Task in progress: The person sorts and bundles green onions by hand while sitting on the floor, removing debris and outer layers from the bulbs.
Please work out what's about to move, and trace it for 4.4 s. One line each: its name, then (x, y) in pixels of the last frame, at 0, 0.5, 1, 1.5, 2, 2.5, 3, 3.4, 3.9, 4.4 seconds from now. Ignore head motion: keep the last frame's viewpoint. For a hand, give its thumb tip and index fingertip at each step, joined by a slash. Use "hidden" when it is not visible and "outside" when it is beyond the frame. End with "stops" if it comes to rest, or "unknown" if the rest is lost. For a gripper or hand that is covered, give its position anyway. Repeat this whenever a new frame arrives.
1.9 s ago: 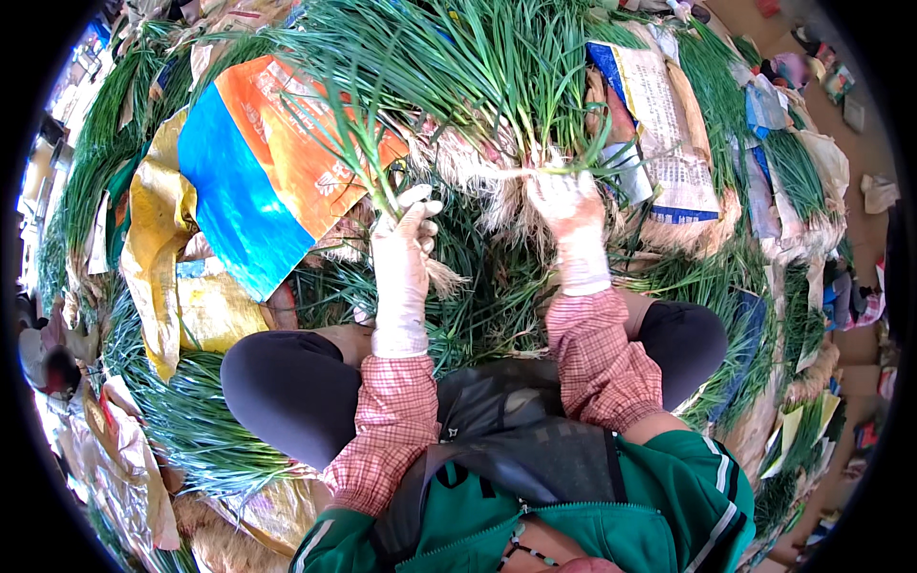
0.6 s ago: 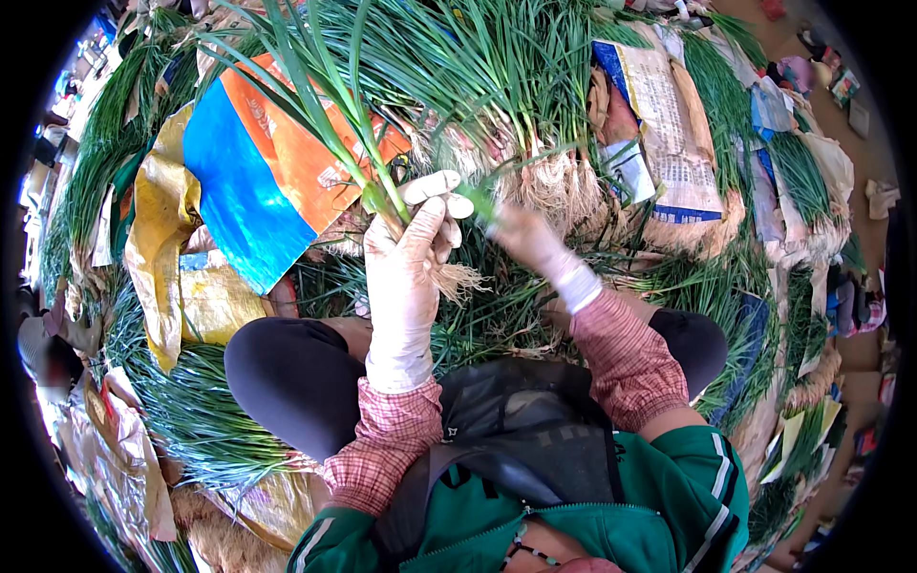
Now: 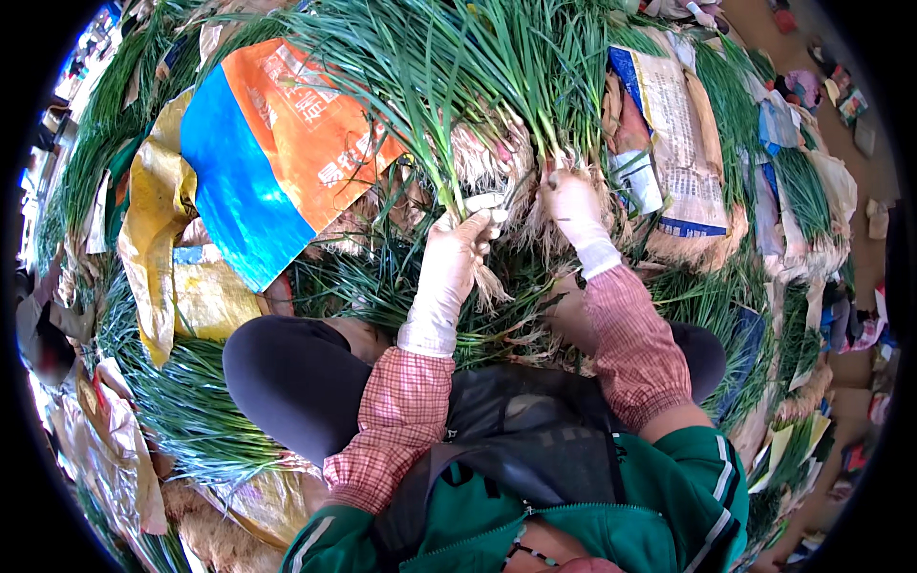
bunch of green onions: (441, 163) (465, 167) (461, 169) (440, 169) (448, 171) (430, 169) (439, 177) (451, 174) (432, 165) (450, 173)
left hand: (485, 212)/(488, 200) (501, 227)/(500, 222) (510, 235)/(499, 222) (491, 226)/(496, 211) (498, 224)/(485, 214) (491, 208)/(493, 195) (502, 223)/(491, 215) (497, 221)/(499, 194) (470, 201)/(481, 194) (505, 227)/(497, 216)
right hand: (542, 184)/(550, 182) (507, 189)/(493, 187) (506, 197)/(497, 195) (529, 159)/(531, 158) (504, 196)/(492, 198) (560, 151)/(556, 151) (506, 195)/(497, 194) (495, 224)/(485, 228) (619, 165)/(613, 150) (567, 191)/(550, 192)

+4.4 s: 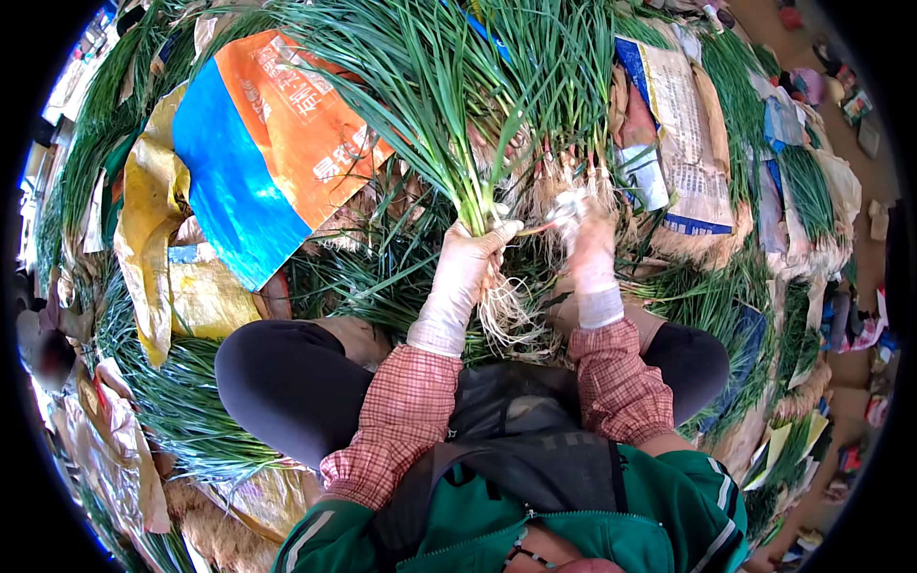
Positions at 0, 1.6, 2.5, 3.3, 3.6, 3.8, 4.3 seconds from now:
bunch of green onions: (458, 166) (419, 164) (450, 173) (447, 165) (452, 165) (448, 165) (454, 171)
left hand: (515, 224)/(506, 212) (461, 198)/(477, 178) (503, 222)/(499, 215) (492, 215)/(498, 220) (500, 224)/(498, 225) (500, 231)/(496, 231) (495, 236)/(505, 238)
right hand: (579, 188)/(562, 188) (624, 167)/(612, 156) (561, 236)/(552, 231) (512, 185)/(489, 185) (542, 176)/(529, 172) (502, 164)/(496, 172) (546, 180)/(541, 171)

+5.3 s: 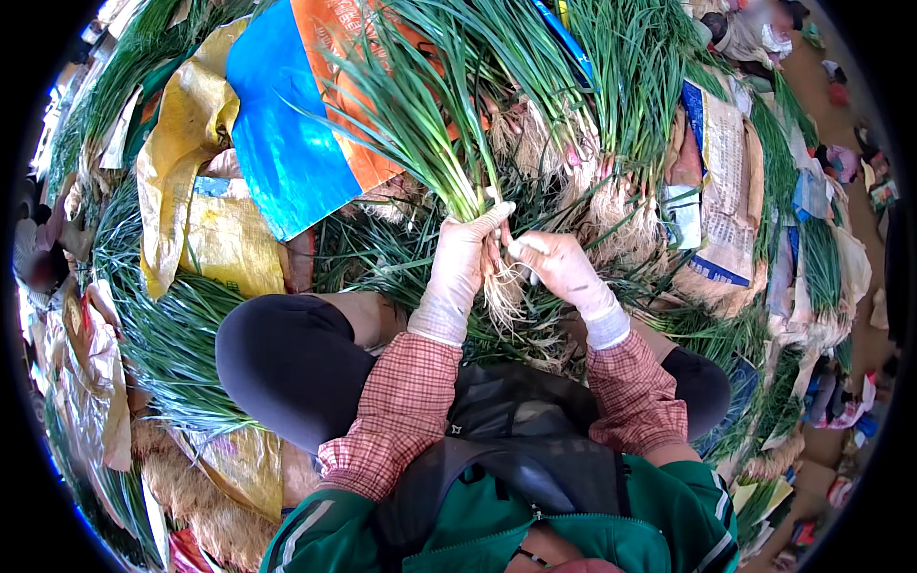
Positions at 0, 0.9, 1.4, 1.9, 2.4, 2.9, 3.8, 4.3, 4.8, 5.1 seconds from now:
bunch of green onions: (446, 163) (458, 162) (456, 165) (461, 161) (419, 150) (452, 156) (469, 170) (456, 166) (487, 154) (464, 146)
left hand: (502, 204)/(498, 200) (512, 215)/(502, 211) (500, 240)/(498, 201) (513, 218)/(511, 219) (475, 215)/(477, 201) (516, 210)/(509, 209) (522, 234)/(517, 220) (526, 220)/(519, 210) (542, 216)/(541, 185) (509, 204)/(517, 193)
right hand: (514, 249)/(510, 251) (527, 207)/(521, 207) (565, 161)/(560, 159) (505, 170)/(495, 179) (540, 297)/(534, 295) (517, 237)/(519, 236) (538, 221)/(536, 229) (585, 250)/(593, 237) (742, 418)/(745, 406) (737, 312)/(751, 303)

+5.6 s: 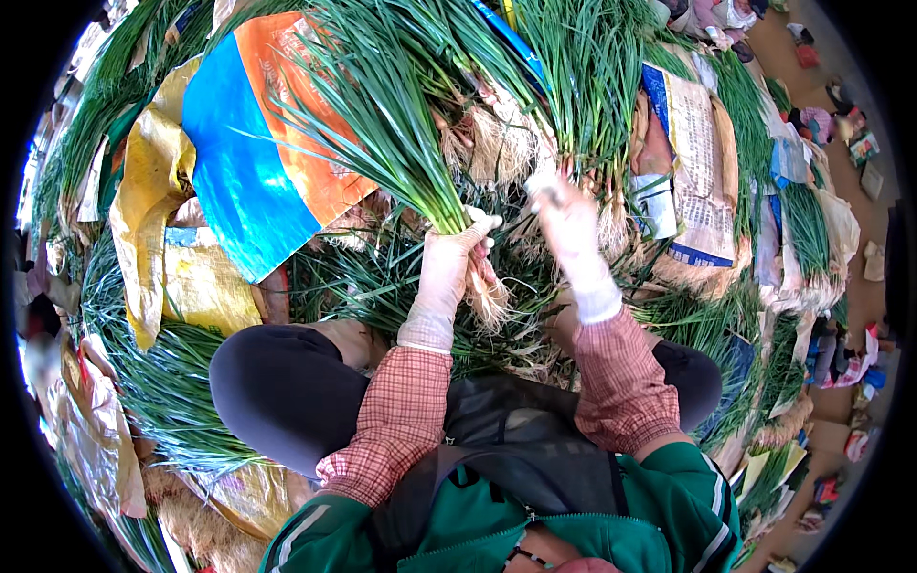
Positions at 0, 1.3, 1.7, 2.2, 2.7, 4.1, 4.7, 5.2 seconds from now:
bunch of green onions: (418, 172) (440, 183) (434, 184) (443, 170) (424, 169) (449, 172) (443, 186) (430, 181)
left hand: (487, 218)/(485, 214) (501, 257)/(491, 245) (495, 252)/(495, 241) (496, 226)/(501, 199) (476, 218)/(485, 199) (495, 244)/(492, 233) (496, 259)/(485, 242) (484, 255)/(485, 228)
right hand: (536, 182)/(536, 180) (494, 202)/(492, 203) (519, 224)/(514, 229) (741, 372)/(739, 365) (571, 146)/(571, 135) (502, 191)/(496, 189) (509, 226)/(516, 216) (491, 258)/(490, 261)

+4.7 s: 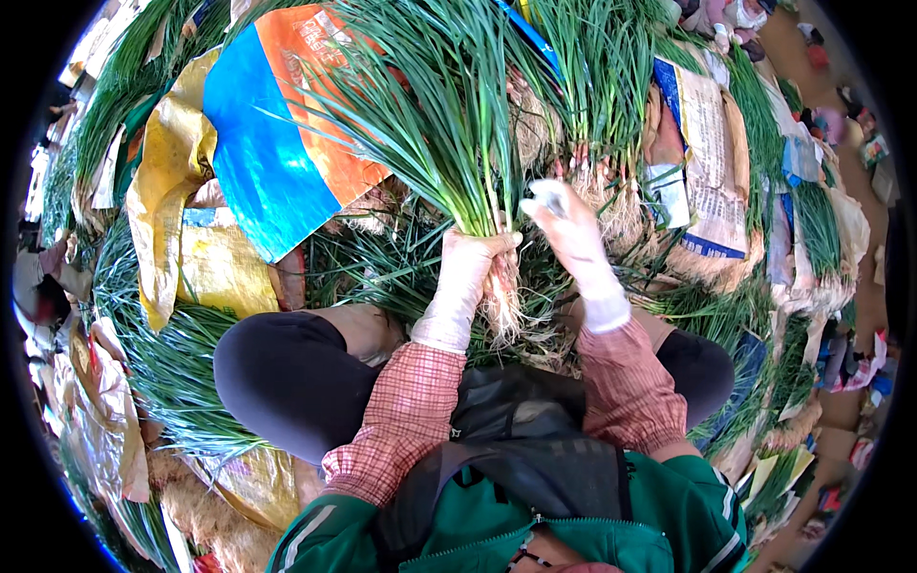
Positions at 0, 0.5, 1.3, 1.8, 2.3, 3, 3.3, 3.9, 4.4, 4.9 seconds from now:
bunch of green onions: (464, 169) (453, 162) (440, 164) (383, 170) (416, 171) (443, 165) (442, 172) (441, 180) (452, 182) (447, 185)
left hand: (515, 240)/(504, 224) (505, 233)/(505, 209) (491, 222)/(492, 209) (428, 220)/(437, 178) (467, 211)/(474, 176) (501, 214)/(501, 203) (498, 219)/(498, 208) (489, 234)/(485, 227) (489, 240)/(493, 239) (483, 241)/(483, 232)
right hand: (528, 209)/(534, 200) (509, 244)/(508, 248) (515, 196)/(498, 192) (521, 150)/(511, 151) (585, 207)/(585, 190) (519, 239)/(519, 234) (525, 180)/(516, 175) (616, 167)/(611, 162) (499, 262)/(501, 266) (523, 212)/(510, 207)

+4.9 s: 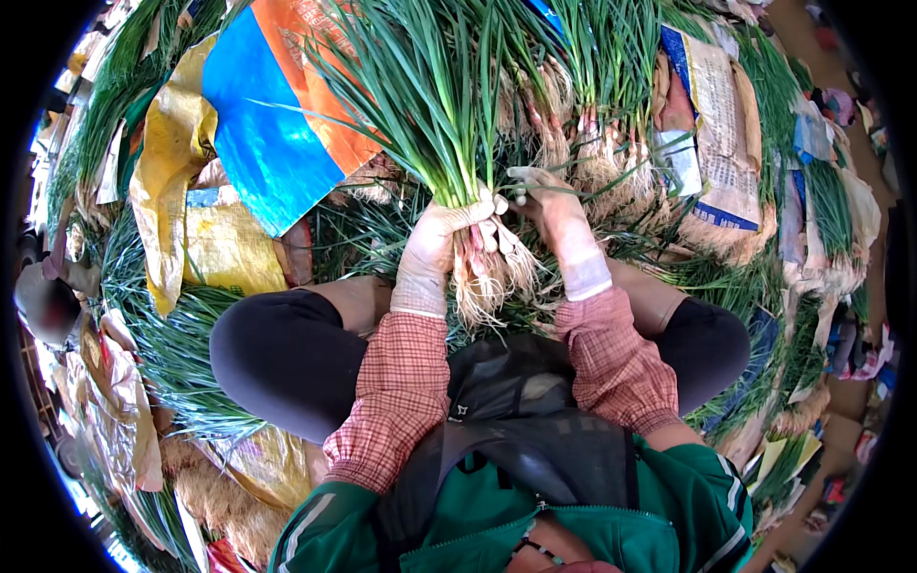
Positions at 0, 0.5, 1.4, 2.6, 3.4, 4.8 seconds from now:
bunch of green onions: (447, 149) (458, 149) (480, 131) (435, 141) (422, 139) (436, 141)
left hand: (486, 205)/(486, 196) (506, 205)/(511, 198) (524, 196)/(522, 154) (501, 189)/(502, 182) (493, 189)/(482, 185) (490, 198)/(494, 197)
right hand: (527, 176)/(514, 171) (517, 186)/(507, 183) (765, 370)/(771, 364) (506, 143)/(494, 143) (506, 158)/(508, 164) (499, 133)/(484, 140)

